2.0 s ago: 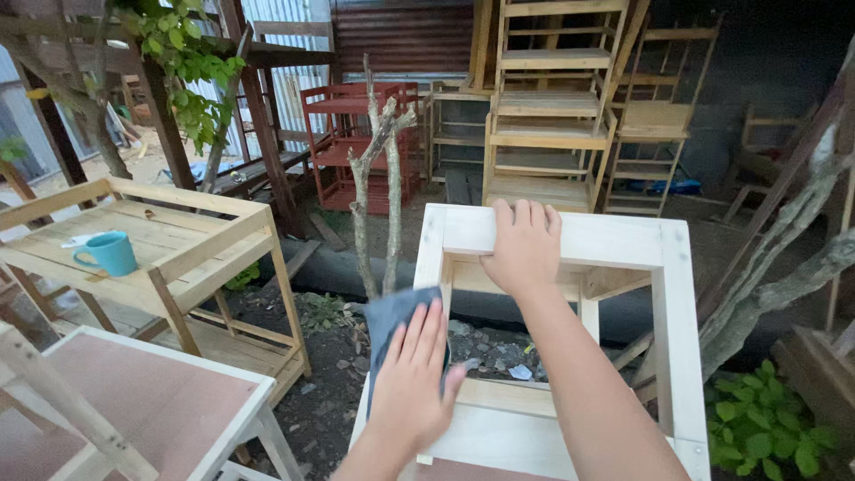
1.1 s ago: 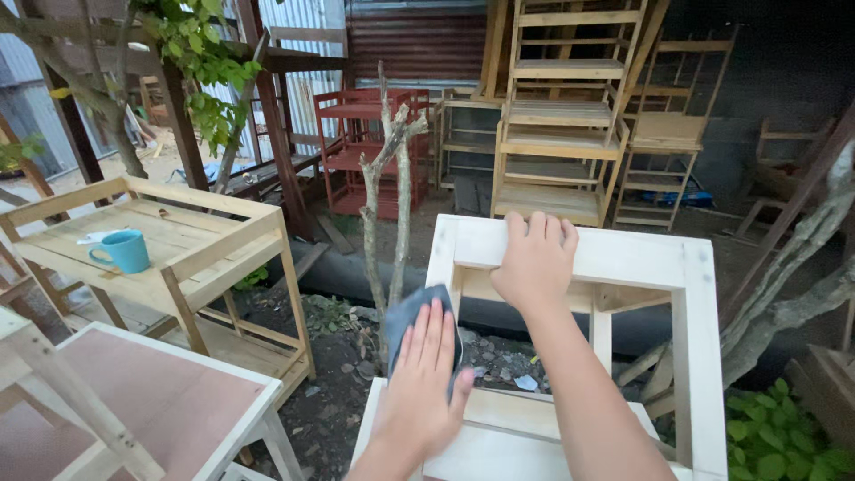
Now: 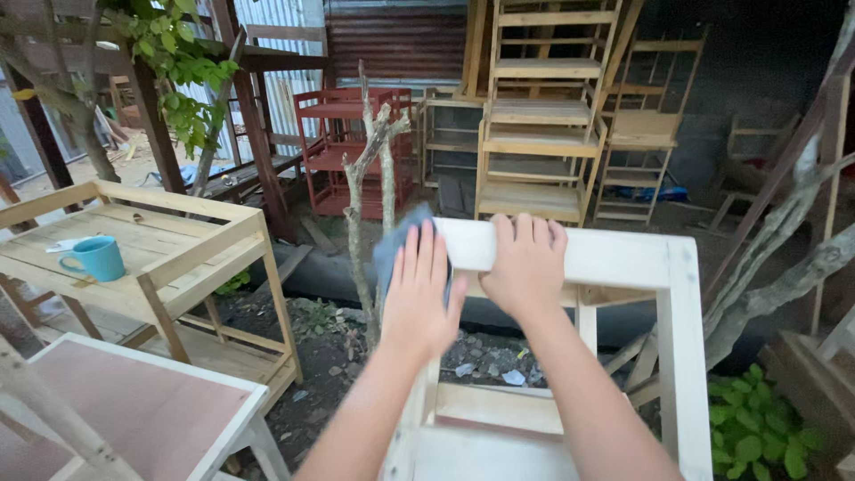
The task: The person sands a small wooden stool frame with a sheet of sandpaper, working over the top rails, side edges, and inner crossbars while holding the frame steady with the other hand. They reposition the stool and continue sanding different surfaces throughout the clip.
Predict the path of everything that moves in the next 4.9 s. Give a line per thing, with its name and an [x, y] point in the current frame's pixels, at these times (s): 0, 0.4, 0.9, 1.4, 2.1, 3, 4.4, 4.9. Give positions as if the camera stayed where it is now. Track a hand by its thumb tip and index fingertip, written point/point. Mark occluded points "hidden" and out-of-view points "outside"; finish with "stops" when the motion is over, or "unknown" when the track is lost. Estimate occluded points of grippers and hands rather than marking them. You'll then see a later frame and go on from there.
white wooden stool frame: [545, 381] [539, 378] [539, 373] [545, 381] [549, 388] [543, 386] [517, 388] [519, 392]
gray sandpaper sheet: [403, 254] [403, 324] [403, 295] [411, 228] [409, 239] [444, 228] [679, 323] [675, 323]
left hand: [463, 282]/[436, 234] [461, 354]/[437, 300] [453, 332]/[428, 281] [462, 246]/[433, 205] [463, 266]/[435, 221] [476, 285]/[484, 245] [394, 284]/[415, 308] [394, 290]/[412, 311]
right hand: [490, 264]/[498, 222] [491, 257]/[498, 216] [492, 249]/[492, 211] [491, 269]/[494, 226] [489, 271]/[494, 225] [466, 289]/[470, 214] [613, 351]/[660, 303] [613, 339]/[640, 292]

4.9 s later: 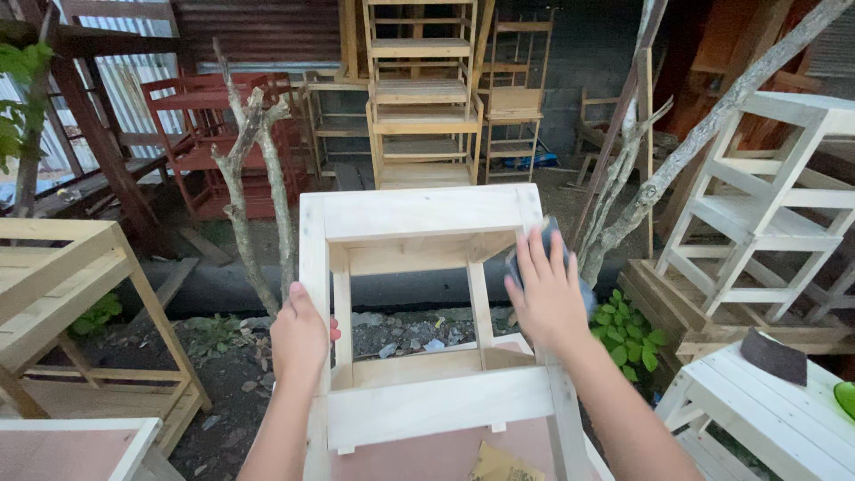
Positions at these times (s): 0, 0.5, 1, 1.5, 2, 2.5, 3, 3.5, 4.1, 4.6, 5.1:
white wooden stool frame: [434, 354] [441, 360] [467, 351] [477, 355] [479, 357] [480, 363] [482, 367] [480, 375] stops
gray sandpaper sheet: [550, 265] [541, 274] [348, 301] [365, 285] [348, 329] [352, 321] [345, 335] [353, 323] [364, 343] [353, 358] [352, 330]
left hand: [294, 283]/[319, 300] [307, 282]/[334, 308] [326, 295]/[343, 312] [329, 309]/[350, 322] [327, 208]/[339, 198] [317, 219]/[340, 215] [316, 223]/[341, 219] [316, 225]/[338, 222] [319, 229]/[341, 224] stops
right hand: [506, 288]/[521, 244] [498, 292]/[502, 255] [335, 305]/[355, 272] [351, 288]/[345, 283] [347, 316]/[367, 283] [336, 327]/[356, 287] [324, 338]/[370, 291] [332, 339]/[368, 302] [336, 377]/[366, 309] [331, 364]/[367, 310] [334, 365]/[362, 316]

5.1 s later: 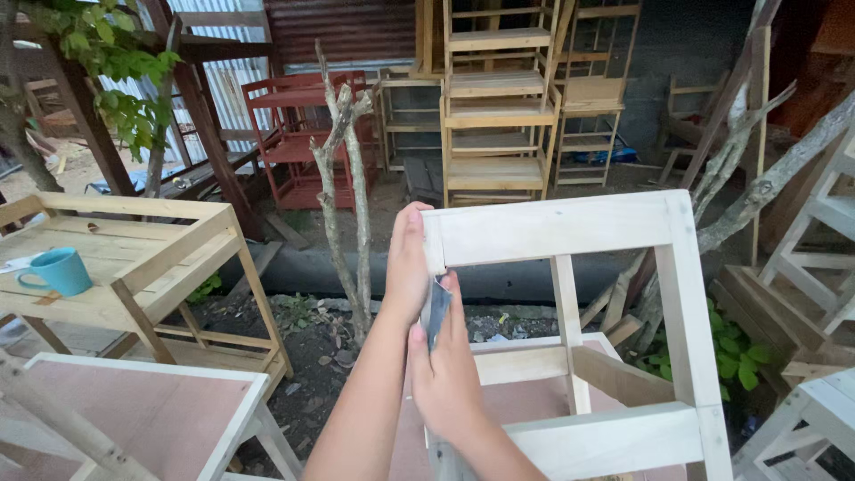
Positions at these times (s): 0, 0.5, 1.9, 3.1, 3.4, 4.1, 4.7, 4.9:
gray sandpaper sheet: [438, 311] [446, 340] [440, 311] [431, 302] [445, 304] [459, 322] [473, 344] [467, 347]
left hand: [410, 213]/[433, 213] [410, 214]/[430, 214] [427, 208]/[427, 200] [408, 208]/[429, 206] [408, 208]/[425, 206] [420, 210]/[427, 209] stops
right hand: [423, 342]/[447, 299] [424, 338]/[439, 291] [424, 321]/[449, 280] [420, 331]/[450, 285] [433, 329]/[450, 293] [469, 303]/[427, 325] [473, 322]/[435, 334] [474, 320]/[441, 345]

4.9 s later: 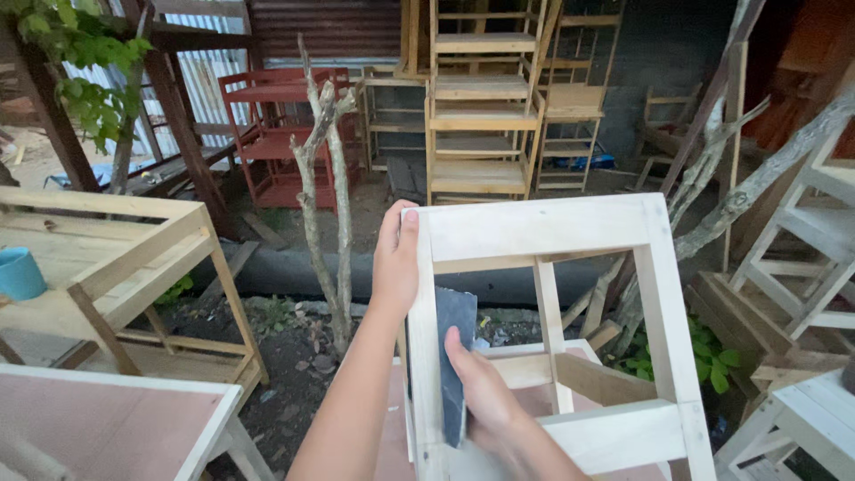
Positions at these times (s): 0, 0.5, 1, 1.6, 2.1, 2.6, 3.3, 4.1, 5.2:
gray sandpaper sheet: [453, 357] [448, 337] [453, 356] [459, 351] [443, 359] [451, 353] [459, 337] [452, 352] [432, 347]
right hand: [460, 329]/[425, 354] [453, 324]/[431, 328] [450, 338]/[433, 344] [461, 339]/[431, 348] [399, 379]/[446, 312] [448, 351]/[430, 352] [450, 326]/[418, 347] [449, 331]/[417, 342] [421, 345]/[446, 300]

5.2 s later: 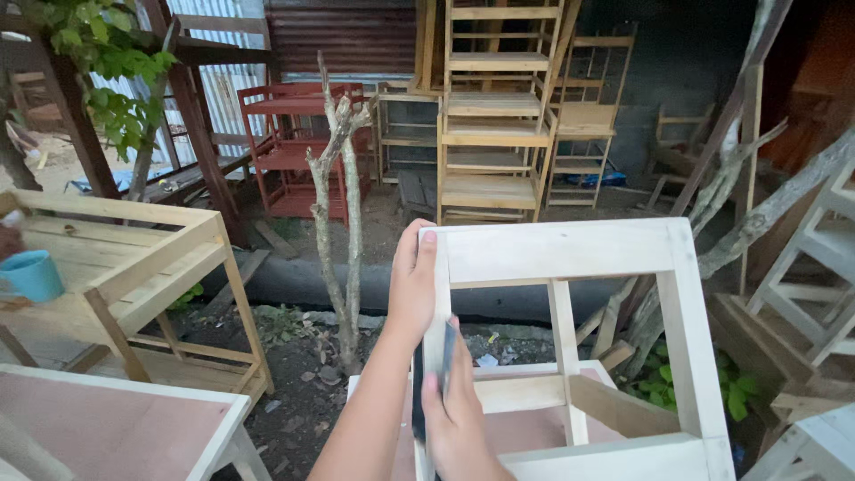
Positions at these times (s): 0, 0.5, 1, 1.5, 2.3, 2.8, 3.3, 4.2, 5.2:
gray sandpaper sheet: [441, 363] [434, 331] [432, 359] [438, 334] [433, 334] [432, 349] [432, 325] [462, 366] [467, 341]
right hand: [430, 362]/[456, 316] [424, 359]/[450, 313] [417, 360]/[449, 308] [428, 356]/[455, 310] [423, 345]/[452, 297] [418, 350]/[451, 300] [423, 348]/[453, 304] [460, 344]/[426, 348] [460, 335]/[424, 350]

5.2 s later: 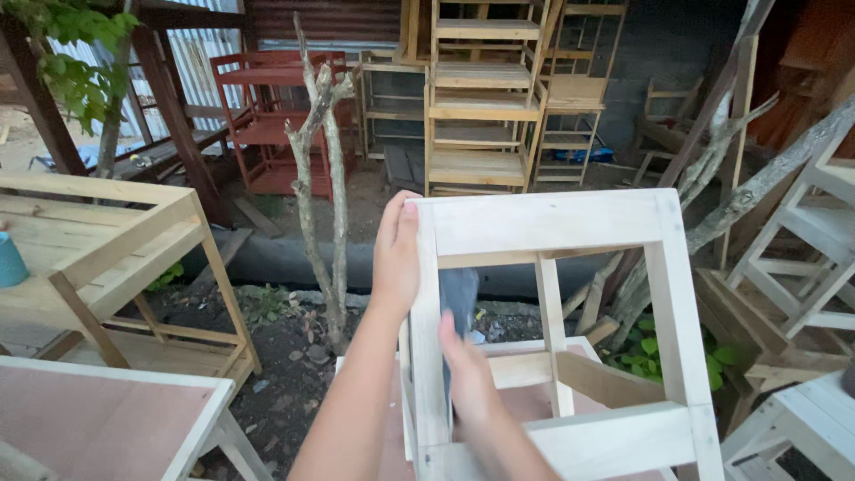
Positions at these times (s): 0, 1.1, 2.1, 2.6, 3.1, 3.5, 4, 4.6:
white wooden stool frame: [558, 363] [556, 362] [554, 363] [553, 361] [554, 362] [549, 360] [544, 358] [541, 362]
gray sandpaper sheet: [456, 321] [457, 332] [450, 321] [453, 334] [444, 336] [439, 317] [426, 309] [499, 256]
right hand: [449, 315]/[412, 330] [456, 328]/[419, 328] [455, 315]/[413, 339] [448, 317]/[412, 307] [420, 333]/[428, 301] [414, 326]/[424, 299] [411, 320]/[429, 281] [528, 225]/[546, 214]

